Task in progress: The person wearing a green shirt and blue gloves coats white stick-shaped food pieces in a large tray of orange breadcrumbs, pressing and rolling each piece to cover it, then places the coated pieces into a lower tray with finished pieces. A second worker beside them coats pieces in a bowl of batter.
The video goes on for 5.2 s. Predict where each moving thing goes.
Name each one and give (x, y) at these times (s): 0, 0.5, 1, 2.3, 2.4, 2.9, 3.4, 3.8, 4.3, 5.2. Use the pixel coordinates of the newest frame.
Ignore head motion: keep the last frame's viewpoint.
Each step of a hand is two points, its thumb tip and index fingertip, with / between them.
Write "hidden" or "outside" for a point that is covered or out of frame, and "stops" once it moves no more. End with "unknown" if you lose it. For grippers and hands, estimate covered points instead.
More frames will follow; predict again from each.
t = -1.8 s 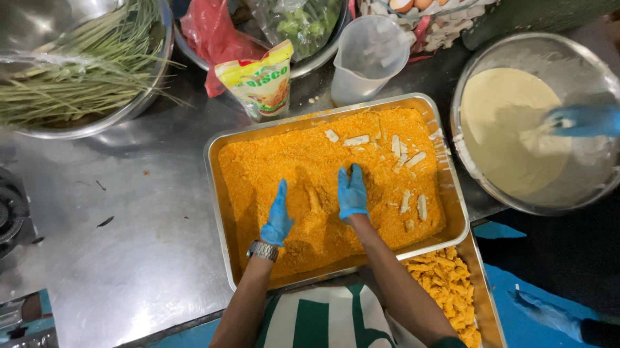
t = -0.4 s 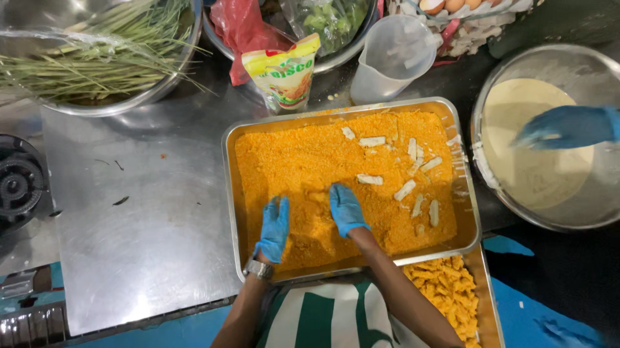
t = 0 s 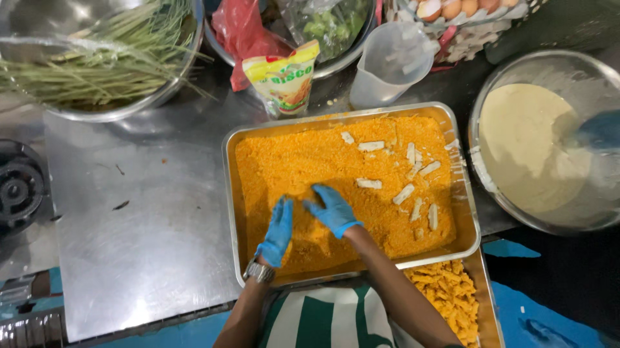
long battered food stick: (371, 146) (371, 146) (371, 146) hidden hidden (304, 209) (316, 220) (327, 228) stops
left hand: (283, 205)/(284, 195) (262, 197)/(272, 194) (287, 195)/(288, 186) (337, 190)/(340, 160) (322, 202)/(325, 178) (288, 214)/(291, 191) (281, 212)/(278, 198) (297, 214)/(286, 196) (303, 208)/(288, 196) (307, 244)/(309, 225)
right hand: (306, 204)/(315, 187) (318, 197)/(327, 188) (299, 185)/(295, 182) (477, 313)/(489, 320) (477, 295)/(486, 299) (301, 220)/(315, 198) (325, 199)/(326, 189) (326, 212)/(328, 203) (321, 239)/(331, 213) (324, 245)/(337, 225)

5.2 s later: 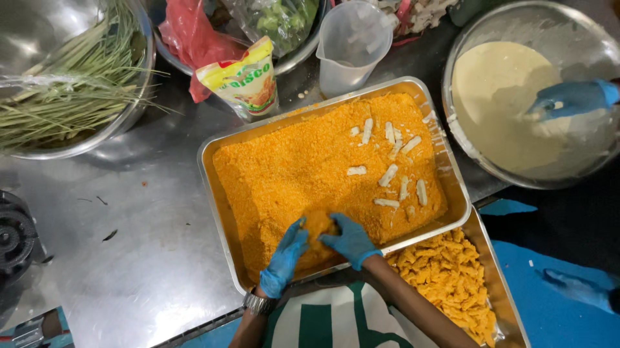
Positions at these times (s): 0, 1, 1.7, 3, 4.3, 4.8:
short battered food stick: hidden (308, 180) (305, 205) (337, 200) hidden hidden
left hand: (302, 240)/(302, 221) (299, 180)/(303, 186) (296, 218)/(282, 199) (285, 208)/(265, 197) (276, 208)/(268, 202) (269, 195)/(273, 187)
right hand: (319, 238)/(330, 216) (465, 270)/(477, 268) (331, 201)/(340, 189) (330, 204)/(326, 199) (315, 218)/(328, 199) (299, 185)/(296, 179)

